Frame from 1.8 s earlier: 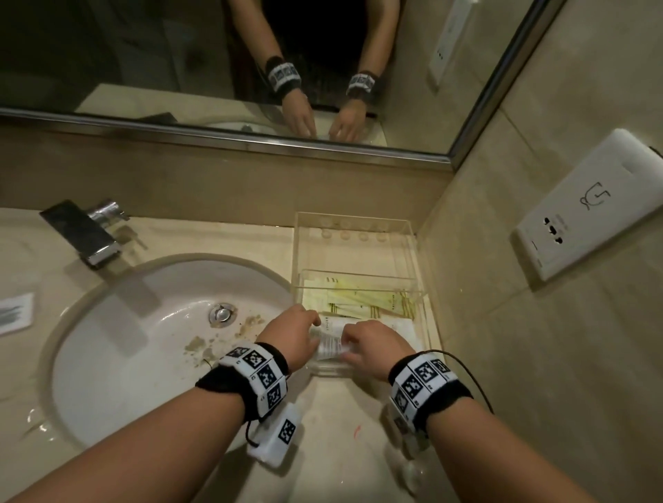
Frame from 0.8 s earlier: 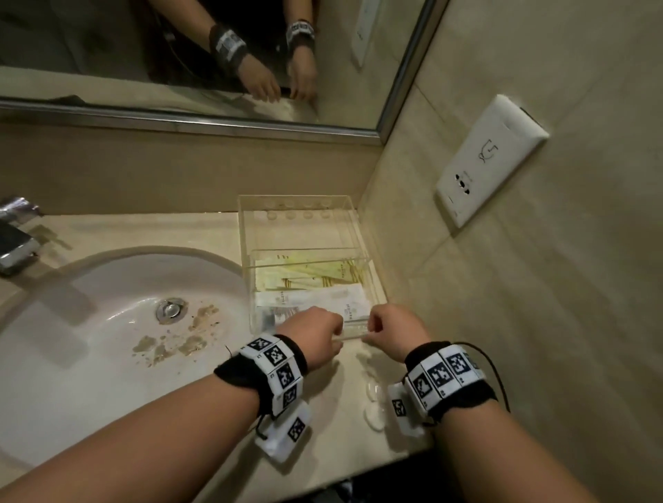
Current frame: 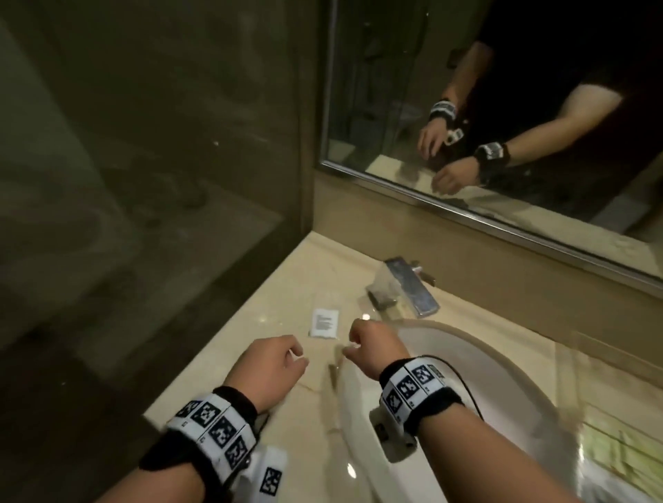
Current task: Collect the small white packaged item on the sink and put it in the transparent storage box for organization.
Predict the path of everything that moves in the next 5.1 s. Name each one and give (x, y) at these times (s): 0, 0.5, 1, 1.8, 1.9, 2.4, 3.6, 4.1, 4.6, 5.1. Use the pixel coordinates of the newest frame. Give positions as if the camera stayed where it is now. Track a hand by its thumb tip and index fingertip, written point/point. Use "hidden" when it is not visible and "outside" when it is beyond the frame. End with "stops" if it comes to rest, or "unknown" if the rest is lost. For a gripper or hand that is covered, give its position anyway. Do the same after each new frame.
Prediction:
small white square packet with printed text: (324, 324) (322, 316) (351, 310) outside outside outside outside stops
left hand: (308, 357)/(304, 355) (247, 345)/(245, 346) (349, 311)/(343, 298) outside (656, 498)/outside (628, 477)/(611, 461) outside outside outside outside
right hand: (344, 346)/(351, 339) (319, 322)/(330, 296) (357, 304)/(366, 297) outside outside outside outside outside outside outside

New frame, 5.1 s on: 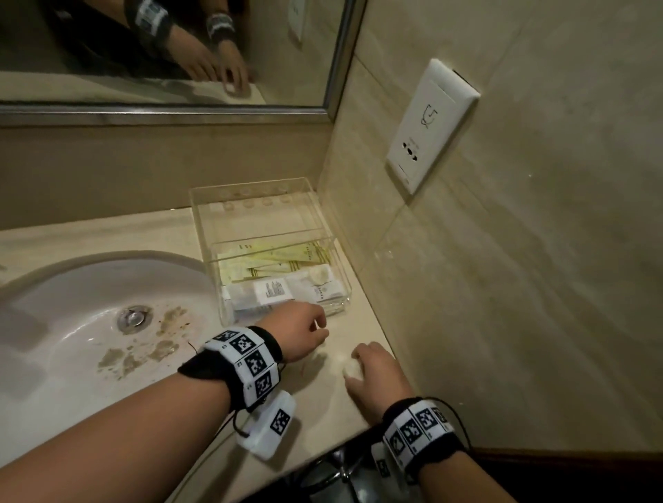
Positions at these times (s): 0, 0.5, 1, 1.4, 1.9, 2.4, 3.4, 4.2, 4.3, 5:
small round white wrapped soap: (352, 368) hidden hidden hidden hidden hidden hidden hidden hidden (320, 271)
left hand: (330, 325)/(325, 325) (281, 295)/(277, 296) (258, 290)/(256, 295) (253, 291)/(247, 284) (271, 303)/(256, 295) (278, 281)/(262, 266) (271, 293)/(260, 258) (261, 304)/(268, 286) (268, 306)/(272, 290) (285, 319)/(271, 296)
right hand: (347, 377)/(350, 358) (311, 278)/(319, 265) (311, 291)/(315, 277) (311, 279)/(314, 269) (281, 279)/(283, 251) (292, 267)/(288, 249) (304, 268)/(297, 269) (296, 294)/(294, 283) (293, 293)/(290, 284) (289, 300)/(299, 303)

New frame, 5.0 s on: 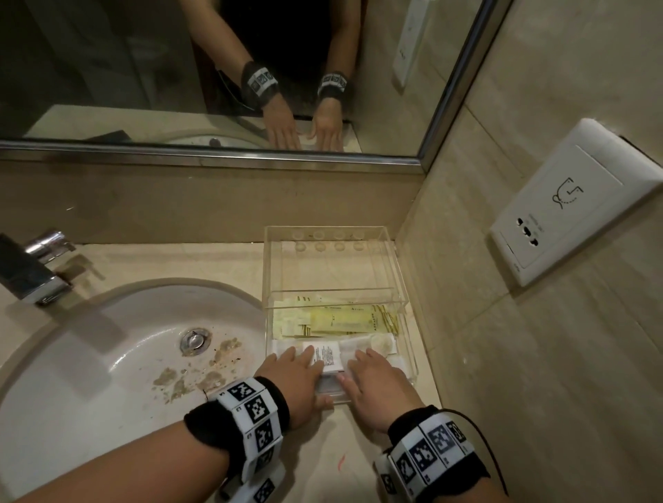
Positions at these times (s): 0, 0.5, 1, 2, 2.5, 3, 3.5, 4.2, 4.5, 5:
transparent storage box drawer: (336, 342) (336, 342) (336, 342) (330, 345) (330, 345) (332, 334) (330, 323) (331, 322) (331, 311) (330, 304)
left hand: (330, 396)/(321, 359) (352, 377)/(369, 341) (352, 364)/(359, 327) (289, 397)/(309, 309) (294, 412)/(313, 315) (297, 392)/(314, 306) (294, 373)/(302, 293) (287, 366)/(300, 296) (291, 353)/(302, 293) (285, 361)/(298, 308)
right hand: (340, 372)/(351, 374) (368, 373)/(373, 368) (374, 359)/(382, 332) (365, 395)/(345, 300) (371, 406)/(343, 311) (366, 390)/(345, 304) (360, 375)/(353, 296) (352, 379)/(351, 299) (354, 359)/(354, 291) (355, 345)/(354, 288)

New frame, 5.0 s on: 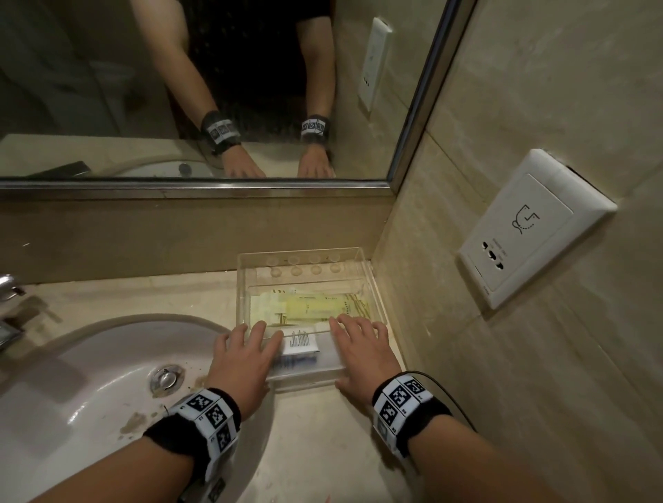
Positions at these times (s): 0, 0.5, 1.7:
transparent storage box drawer: (309, 332) (306, 321) (304, 296)
left hand: (264, 397)/(275, 339) (269, 391)/(275, 336) (239, 365)/(269, 334)
right hand: (336, 373)/(332, 314) (332, 369)/(331, 315) (330, 350)/(335, 314)

